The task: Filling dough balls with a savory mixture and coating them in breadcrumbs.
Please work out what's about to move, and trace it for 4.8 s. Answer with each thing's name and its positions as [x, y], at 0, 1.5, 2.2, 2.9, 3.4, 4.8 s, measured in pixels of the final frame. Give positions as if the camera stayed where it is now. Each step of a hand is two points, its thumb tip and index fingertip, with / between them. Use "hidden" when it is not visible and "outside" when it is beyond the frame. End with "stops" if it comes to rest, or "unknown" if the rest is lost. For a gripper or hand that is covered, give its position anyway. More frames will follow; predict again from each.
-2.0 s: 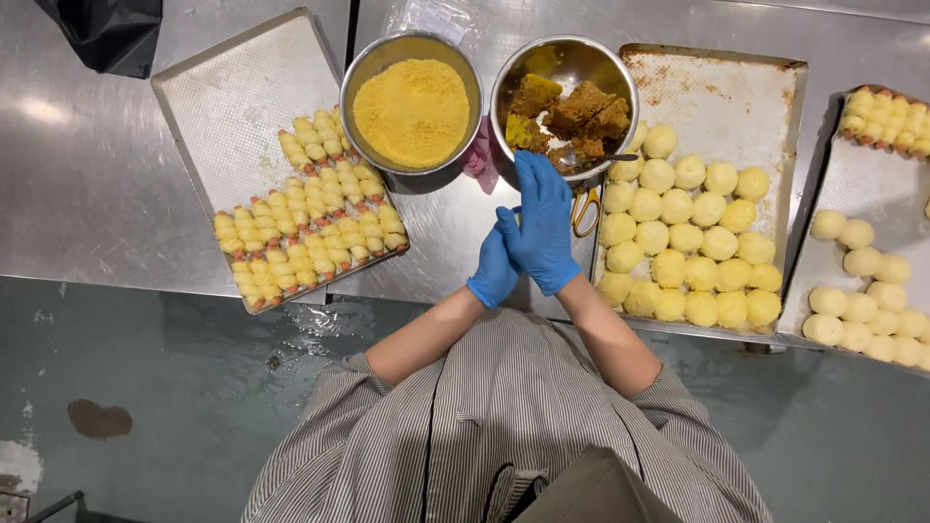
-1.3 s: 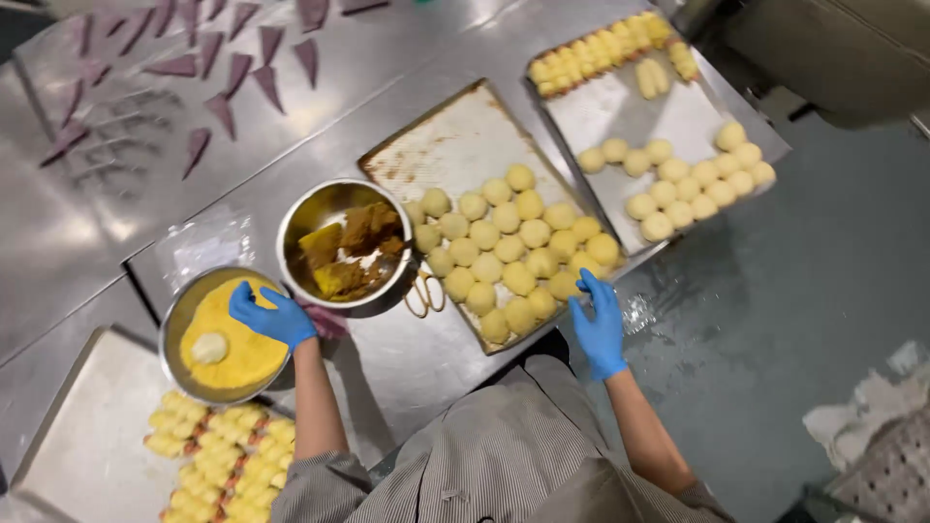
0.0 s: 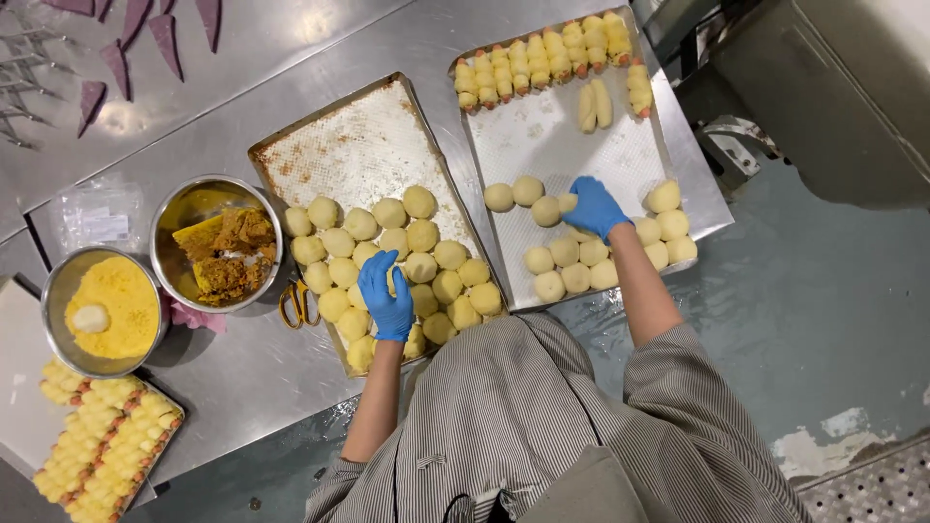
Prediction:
pale piece of dough: [571, 205] [247, 337] [230, 333] [244, 336] [242, 346] [232, 338]
left hand: [397, 270]/[393, 254] [266, 329]/[253, 323] [273, 344]/[258, 314] [274, 337]/[257, 307] [270, 348]/[250, 314] [273, 342]/[264, 320]
right hand: [565, 214]/[575, 193] [273, 330]/[262, 310] [278, 339]/[253, 321] [268, 341]/[251, 317] [285, 347]/[256, 317] [258, 347]/[250, 323]

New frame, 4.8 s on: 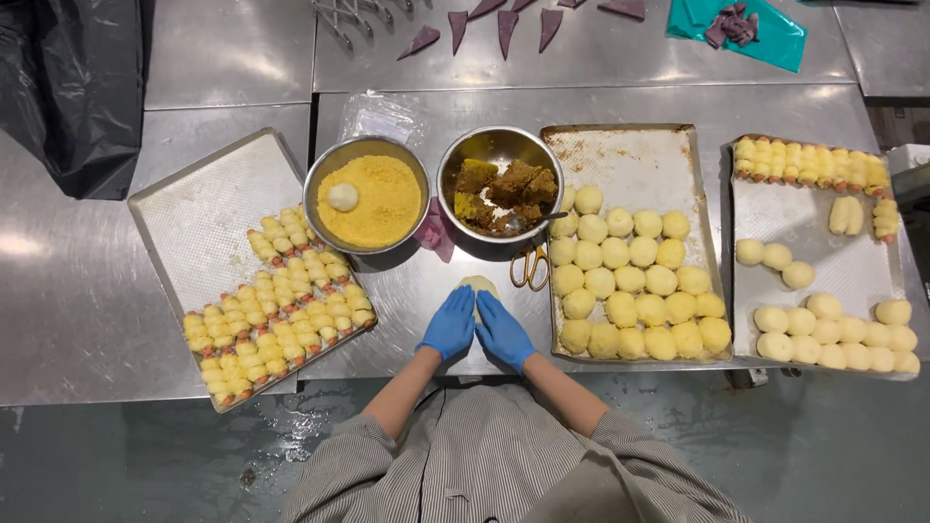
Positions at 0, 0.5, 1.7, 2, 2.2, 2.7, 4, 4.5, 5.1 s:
pale piece of dough: [477, 299] [475, 296] [474, 303] [476, 305] [478, 295] [474, 304] [477, 313] [466, 257] [502, 277]
left hand: [468, 319]/[466, 294] [474, 305]/[472, 279] [474, 346]/[468, 310] [473, 347]/[472, 315] [471, 343]/[471, 316] [460, 302]/[459, 289] [474, 308]/[471, 300] [431, 250]/[465, 239] [475, 261]/[484, 255]
right hand: [479, 318]/[480, 292] [475, 317]/[472, 287] [480, 344]/[481, 313] [482, 353]/[478, 318] [477, 310]/[468, 290] [460, 319]/[464, 278] [477, 318]/[478, 308] [488, 299]/[469, 280] [528, 255]/[527, 253]

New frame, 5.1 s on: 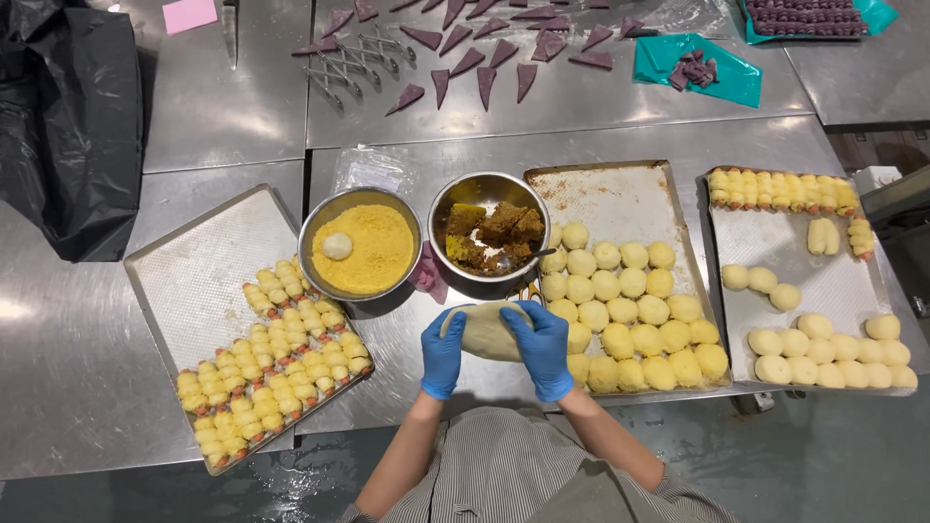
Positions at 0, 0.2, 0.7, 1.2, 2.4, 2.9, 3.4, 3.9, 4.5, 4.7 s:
pale piece of dough: [488, 330] [500, 363] [492, 307] [495, 337] [508, 325] [507, 337] [471, 353] [447, 348] [461, 347] [470, 356]
metal spoon: [529, 257] [529, 257] [529, 257] [529, 257] [529, 257] [529, 257] [529, 257] [519, 289] [506, 261] [509, 280]
left hand: [462, 315]/[470, 309] [478, 343]/[488, 338] [472, 303]/[466, 294] [441, 315]/[450, 300] [491, 325]/[498, 313] [497, 342]/[511, 320] [465, 356]/[472, 336] [443, 362]/[443, 341] [456, 360]/[458, 336] [465, 365]/[468, 342]
right hand: [512, 307]/[511, 305] [486, 342]/[485, 315] [511, 300]/[510, 290] [512, 324]/[523, 320] [527, 309]/[525, 311] [513, 302]/[514, 276] [529, 294]/[540, 263] [541, 314]/[543, 313] [532, 301]/[524, 282] [530, 316]/[526, 297]

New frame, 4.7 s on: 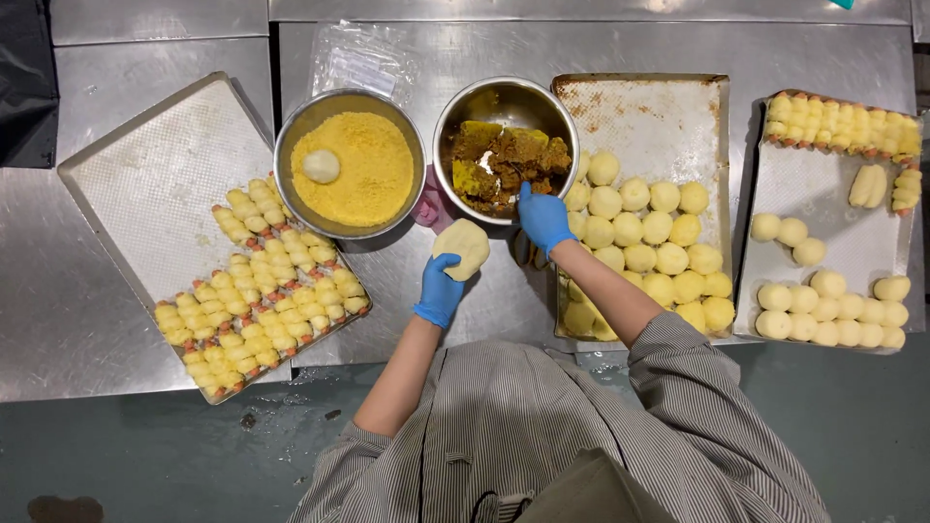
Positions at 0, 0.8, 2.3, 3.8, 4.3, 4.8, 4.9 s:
metal spoon: [520, 182] [516, 204] [507, 209] [509, 207] [509, 213] stops
left hand: [454, 259]/[459, 231] [459, 252]/[468, 232] [463, 254]/[477, 237] [434, 236]/[446, 221] [450, 242]/[469, 228] stops
right hand: [529, 204]/[528, 180] [544, 221]/[532, 205] [538, 219]/[524, 210] [537, 219]/[531, 208] [543, 220]/[530, 210] [541, 224]/[528, 216] [536, 225]/[528, 218]

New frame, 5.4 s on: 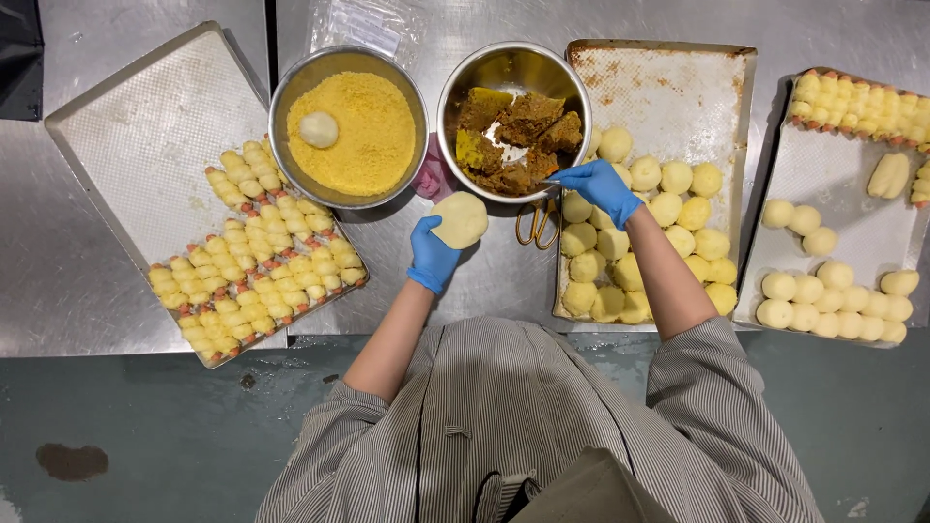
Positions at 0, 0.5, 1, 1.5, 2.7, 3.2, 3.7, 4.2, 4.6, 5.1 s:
pale piece of dough: [459, 219] [477, 190] [487, 164] [435, 197] [436, 216] [429, 214] [441, 215] [469, 214] [469, 218] [470, 195]
metal spoon: [538, 182] [531, 161] [499, 173] [534, 181] [524, 156] [530, 165] [529, 174] [522, 187] [524, 189] [516, 171]
left hand: [436, 218]/[458, 204] [453, 187]/[477, 167] [459, 166]/[480, 141] [422, 202]/[427, 181] [435, 219]/[428, 191] [426, 219]/[421, 195] [440, 216]/[437, 195] [468, 212]/[472, 196] [467, 215]/[471, 199] [451, 188]/[470, 170]
right hand: [562, 180]/[552, 177] [551, 182]/[544, 170] [529, 214]/[516, 185] [553, 197]/[548, 188] [547, 188]/[552, 175] [544, 177]/[543, 174] [548, 192]/[542, 185] [544, 199]/[534, 188] [545, 199]/[536, 188] [543, 195]/[537, 180]

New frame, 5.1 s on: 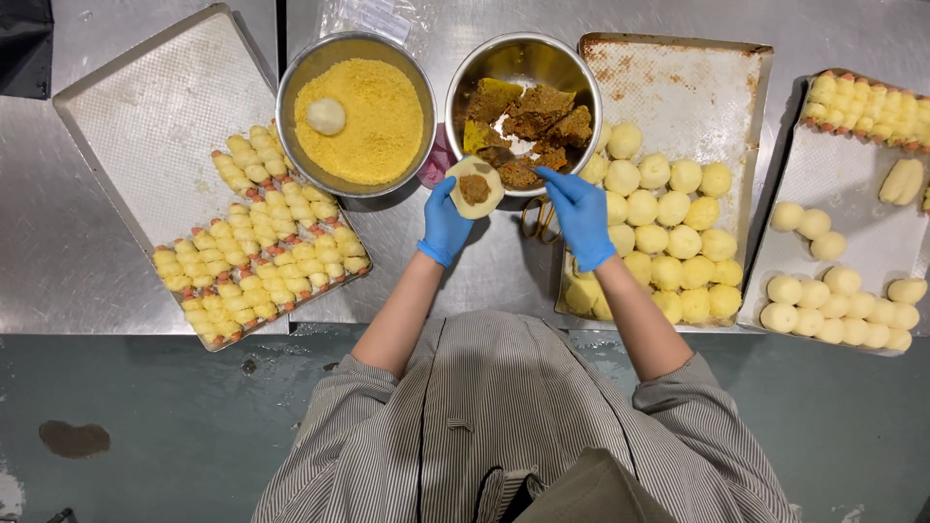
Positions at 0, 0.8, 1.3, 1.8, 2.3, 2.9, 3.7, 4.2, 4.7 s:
pale piece of dough: [474, 187] [465, 178] [485, 217] [497, 238] [500, 249] [488, 270] [501, 233] [501, 236] [506, 246]
metal spoon: [522, 164] [562, 167] [555, 163] stops
left hand: [455, 180]/[474, 162] [464, 184]/[457, 149] [482, 220]/[488, 183] [498, 235]/[497, 196] [500, 247]/[495, 193] [503, 253]/[504, 242] [482, 238]/[483, 224] [491, 235]/[489, 223] [499, 241]/[499, 226]
right hand: [548, 189]/[543, 175] [575, 165]/[580, 167] [529, 216]/[526, 209] [520, 248]/[522, 232] [521, 244]/[524, 210] [502, 276]/[492, 263] [522, 245]/[516, 231] [513, 254]/[509, 239] [512, 255]/[509, 242]

